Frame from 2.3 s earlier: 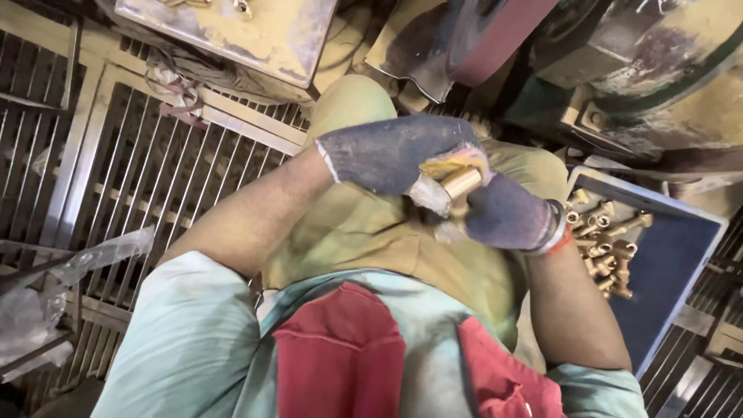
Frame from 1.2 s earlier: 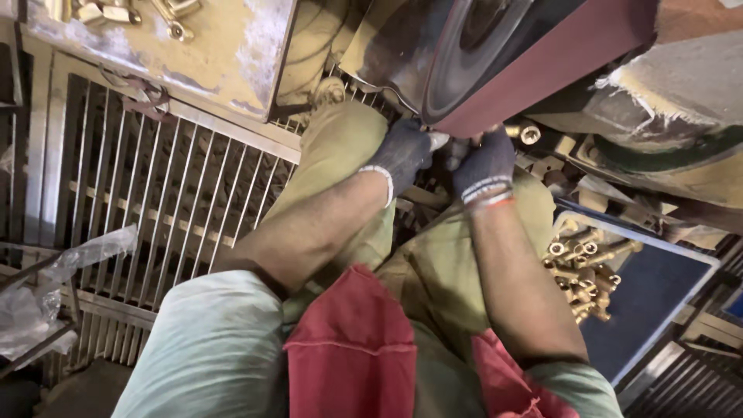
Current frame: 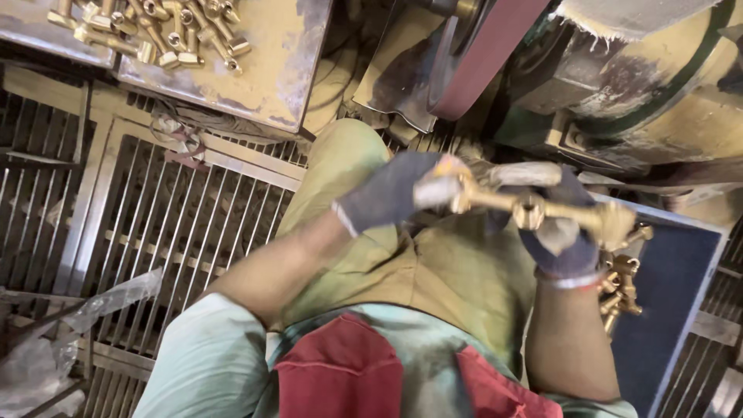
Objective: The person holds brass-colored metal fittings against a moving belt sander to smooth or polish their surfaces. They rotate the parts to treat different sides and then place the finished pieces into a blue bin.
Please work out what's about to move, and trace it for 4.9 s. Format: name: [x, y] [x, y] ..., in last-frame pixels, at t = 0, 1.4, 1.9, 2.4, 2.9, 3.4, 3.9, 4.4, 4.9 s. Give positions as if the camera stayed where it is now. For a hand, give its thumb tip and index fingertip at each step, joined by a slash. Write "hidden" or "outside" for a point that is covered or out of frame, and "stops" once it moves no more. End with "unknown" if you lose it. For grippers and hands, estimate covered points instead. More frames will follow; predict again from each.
brass fitting with T-shaped ends: [531, 210] [463, 130] [457, 236] [462, 157] [428, 160] [448, 157] [433, 159] [432, 149] [438, 157]
left hand: [460, 190]/[463, 178] [438, 124]/[441, 119] [443, 209]/[445, 180] [468, 157]/[478, 138] [439, 133]/[437, 133] [452, 144]/[455, 124] [435, 129]/[439, 126] [428, 128]/[431, 130] [446, 139]/[447, 130]
right hand: [506, 194]/[504, 172] [494, 117]/[469, 125] [439, 260]/[426, 216] [446, 178]/[444, 158] [424, 163]/[420, 141] [435, 169]/[441, 151] [414, 178]/[414, 155] [421, 162]/[418, 159] [421, 164]/[425, 137]

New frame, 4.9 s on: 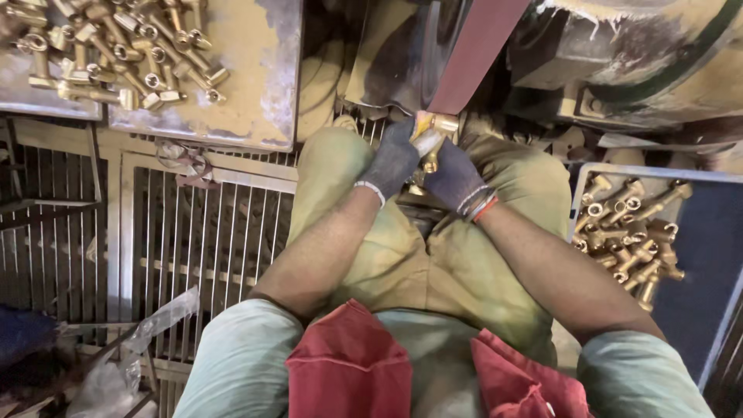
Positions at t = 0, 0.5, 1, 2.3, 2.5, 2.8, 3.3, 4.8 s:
brass fitting with T-shaped ends: [431, 157] [432, 144] [437, 159] [446, 159] [430, 163] [425, 162] [433, 160] [435, 158]
left hand: [437, 137]/[438, 125] [430, 134]/[436, 138] [435, 136]/[427, 118] [446, 139]/[449, 123] [433, 135]/[434, 129] [422, 132]/[426, 130] [434, 132]/[432, 123] [429, 129]/[434, 127]
right hand: [413, 168]/[413, 139] [419, 159]/[408, 150] [428, 171]/[421, 155] [419, 176]/[425, 158] [411, 181]/[411, 155] [420, 166]/[407, 155] [426, 165]/[413, 154] [427, 169]/[425, 160]

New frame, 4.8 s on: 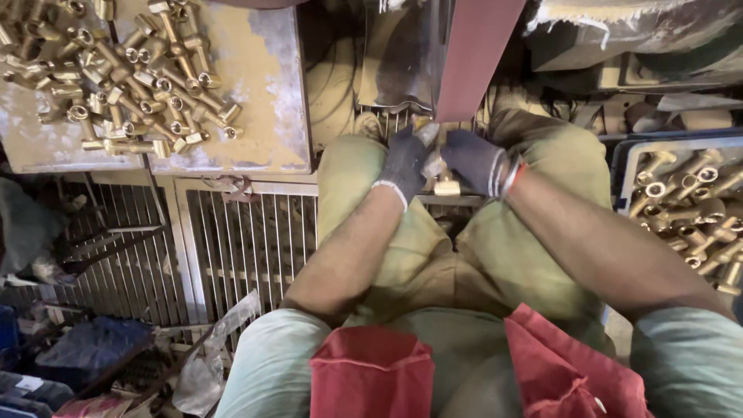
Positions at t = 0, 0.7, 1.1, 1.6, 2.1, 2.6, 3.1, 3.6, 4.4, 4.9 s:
brass fitting with T-shaped ends: [445, 151] [431, 146] [470, 175] [560, 126] [499, 106] [498, 115] [486, 112] [574, 153] [495, 100] [486, 100]
left hand: [435, 123]/[440, 119] [434, 141]/[437, 132] [428, 189]/[442, 156] [439, 195]/[439, 147] [428, 140]/[427, 139] [427, 124]/[431, 125] [425, 129]/[429, 128] [450, 211]/[450, 168] [433, 120]/[435, 118] [422, 114]/[426, 109]
right hand: [436, 164]/[435, 155] [429, 169]/[419, 161] [441, 234]/[435, 217] [514, 173]/[482, 141] [454, 93]/[442, 106] [461, 94]/[452, 97] [458, 129]/[454, 128] [502, 182]/[484, 171] [449, 73]/[442, 85] [478, 84]/[464, 90]

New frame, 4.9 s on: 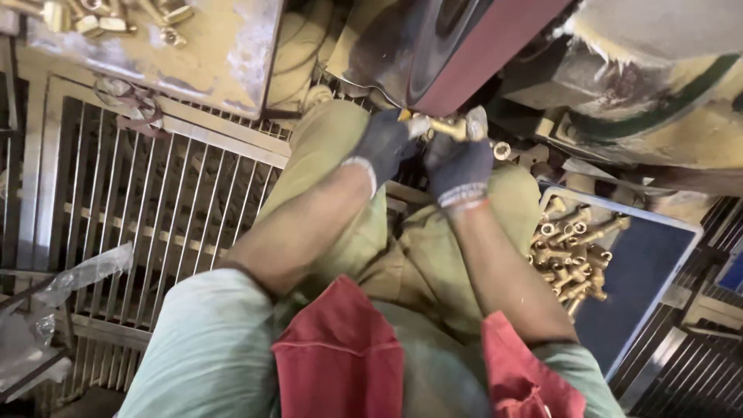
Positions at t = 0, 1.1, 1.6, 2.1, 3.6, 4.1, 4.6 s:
brass fitting with T-shaped ends: [456, 131] [374, 143] [223, 1] stops
brass fitting with T-shaped ends: hidden hidden hidden hidden [449, 229] [418, 173] [422, 171]
left hand: [425, 127]/[428, 124] [345, 157]/[340, 136] [268, 120]/[284, 117] [273, 129]/[288, 129] [453, 209]/[464, 178] [421, 150]/[426, 138] [429, 145]/[431, 140]
right hand: [480, 120]/[467, 120] [463, 218]/[464, 205] [563, 265]/[580, 262] [567, 262]/[593, 243] [419, 244]/[427, 212] [412, 184]/[407, 160] [408, 181]/[410, 155]

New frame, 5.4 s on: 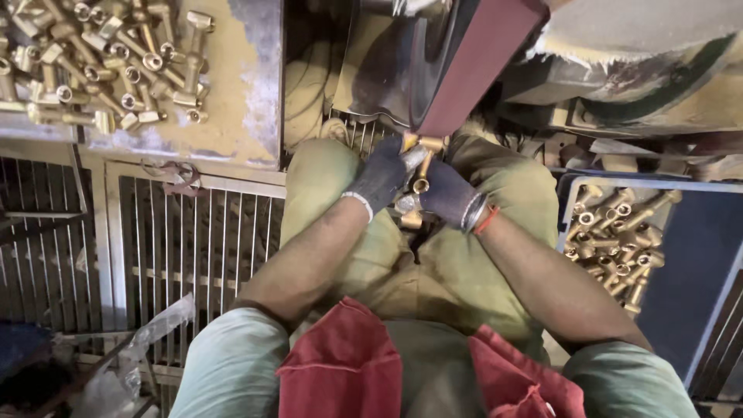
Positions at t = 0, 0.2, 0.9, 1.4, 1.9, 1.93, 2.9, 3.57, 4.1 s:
brass fitting with T-shaped ends: [421, 181] [421, 178] [428, 166] [420, 177] [422, 171] [422, 172] [425, 173] [428, 166] [419, 176]
left hand: [423, 146]/[425, 140] [419, 149]/[423, 149] [425, 150]/[425, 133] [418, 146]/[422, 142] [415, 147]/[412, 130] [415, 147]/[411, 130] [427, 141]/[428, 135] [440, 169]/[434, 145] [414, 145]/[417, 145]
right hand: [400, 201]/[397, 164] [401, 200]/[395, 176] [422, 178]/[418, 162] [401, 194]/[395, 175] [408, 181]/[400, 162] [410, 180]/[401, 162] [414, 185]/[414, 173] [418, 178]/[409, 157] [406, 189]/[400, 179]

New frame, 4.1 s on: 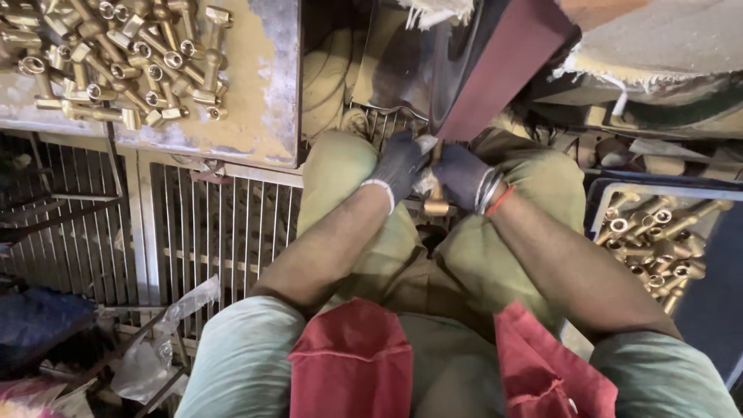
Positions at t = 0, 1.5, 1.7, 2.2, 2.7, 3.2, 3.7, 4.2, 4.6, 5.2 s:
brass fitting with T-shaped ends: [437, 168] [438, 161] [439, 152] [436, 170] [441, 168] [493, 265] [470, 123] [464, 118] [464, 124] [531, 217]
left hand: [433, 136]/[436, 136] [435, 128]/[434, 127] [441, 131]/[434, 113] [433, 135]/[436, 130] [444, 140]/[445, 131] [439, 248]/[469, 205] [438, 145]/[440, 136] [433, 128]/[434, 127] [432, 122]/[434, 122] [452, 227]/[453, 195]
right hand: [423, 182]/[417, 171] [425, 171]/[421, 149] [438, 163]/[430, 147] [429, 183]/[426, 166] [431, 176]/[429, 164] [497, 275]/[474, 251] [472, 100]/[462, 117] [468, 96]/[456, 104] [470, 100]/[460, 103] [518, 201]/[494, 195]

